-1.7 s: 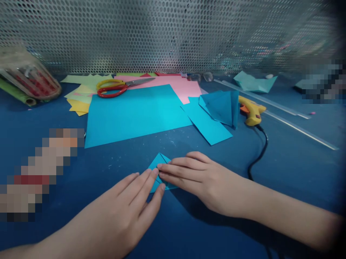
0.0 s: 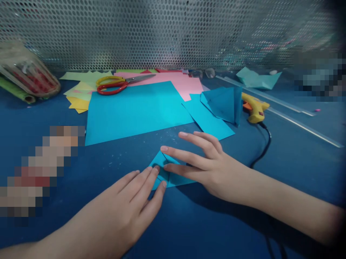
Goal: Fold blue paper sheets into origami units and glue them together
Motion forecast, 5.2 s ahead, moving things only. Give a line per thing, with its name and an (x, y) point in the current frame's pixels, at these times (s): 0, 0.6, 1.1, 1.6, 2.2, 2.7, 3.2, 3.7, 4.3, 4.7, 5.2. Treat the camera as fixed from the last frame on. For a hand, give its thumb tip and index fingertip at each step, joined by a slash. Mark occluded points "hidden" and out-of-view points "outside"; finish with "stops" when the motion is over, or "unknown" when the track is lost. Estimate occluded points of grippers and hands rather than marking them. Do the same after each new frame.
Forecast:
folded blue origami unit: (164, 170) (165, 174) (167, 178) (167, 177) (171, 179) (172, 179) (164, 176) (160, 179) (161, 181) (162, 180) (161, 186)
left hand: (139, 205)/(162, 190) (149, 203)/(150, 198) (146, 191)/(156, 186) (135, 195)/(163, 184) (136, 196)/(165, 185) (132, 201)/(166, 189) (138, 202)/(160, 196) (143, 179)/(149, 183) (145, 182)/(155, 183) (145, 180)/(155, 181) (145, 194)/(163, 198)
right hand: (189, 165)/(165, 167) (176, 192)/(173, 161) (171, 195)/(174, 177) (175, 173)/(168, 174) (181, 155)/(182, 165) unknown

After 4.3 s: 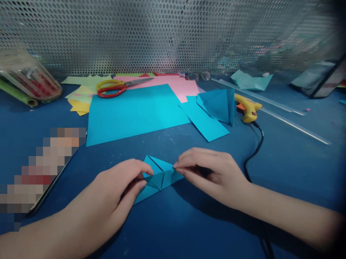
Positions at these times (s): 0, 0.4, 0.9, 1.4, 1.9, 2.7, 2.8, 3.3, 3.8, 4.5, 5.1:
folded blue origami unit: (158, 176) (159, 176) (157, 181) (160, 184) (162, 184) (161, 185) (161, 187) (176, 157) (209, 109) stops
left hand: (143, 177)/(153, 179) (143, 176)/(153, 177) (144, 188)/(160, 190) (148, 198)/(167, 201) (148, 192)/(164, 193) (144, 182)/(163, 182) (139, 188)/(167, 186) (142, 172)/(141, 153) (132, 158)/(119, 135) (121, 152)/(119, 133) (100, 113)/(89, 100)
right hand: (179, 166)/(175, 173) (181, 154)/(179, 164) (179, 167)/(176, 173) (179, 168)/(176, 178) (181, 167)/(182, 175) (171, 176)/(190, 186) (171, 176)/(188, 186) (212, 150)/(213, 165) (218, 108)/(220, 102) (190, 132)/(186, 134) (191, 130)/(187, 132)

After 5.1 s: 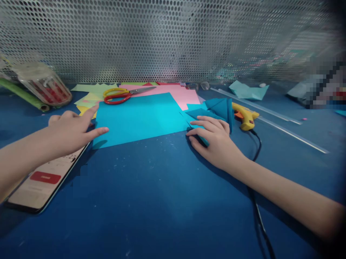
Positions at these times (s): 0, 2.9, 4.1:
large blue paper sheet: (141, 118) (155, 189) (166, 195)
right hand: (191, 136)/(188, 138) (175, 169)/(187, 177) (185, 164)/(213, 172)

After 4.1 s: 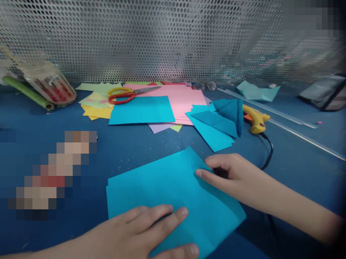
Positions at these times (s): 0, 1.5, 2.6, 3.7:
left hand: outside/(190, 250) outside/(190, 235) outside/(192, 245) outside/(189, 243)
right hand: (194, 169)/(224, 179) (198, 167)/(186, 155) (195, 166)/(184, 169) (195, 167)/(190, 172)

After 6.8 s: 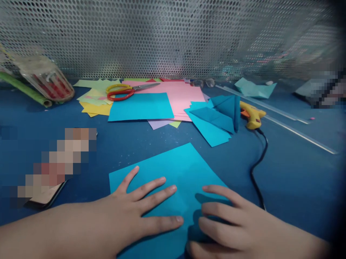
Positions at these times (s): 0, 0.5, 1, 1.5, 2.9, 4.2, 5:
large blue paper sheet: (172, 201) (173, 198) (173, 205) (170, 204) (193, 144) (161, 158) (155, 158)
left hand: outside/(187, 223) outside/(186, 226) outside/(188, 227) outside/(186, 224) (142, 174)/(166, 166) (141, 195)/(166, 208) (150, 201)/(159, 212)

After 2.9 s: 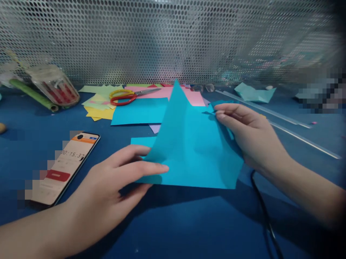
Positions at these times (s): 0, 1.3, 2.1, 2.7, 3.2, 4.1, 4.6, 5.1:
large blue paper sheet: (192, 147) (161, 161) (156, 161) (154, 159) (158, 160) (161, 151) (154, 158) (153, 162)
left hand: (143, 176)/(166, 169) (142, 196)/(166, 209) (151, 203)/(159, 213) (149, 192)/(146, 210) (154, 186)/(158, 197) (144, 175)/(135, 194) unknown

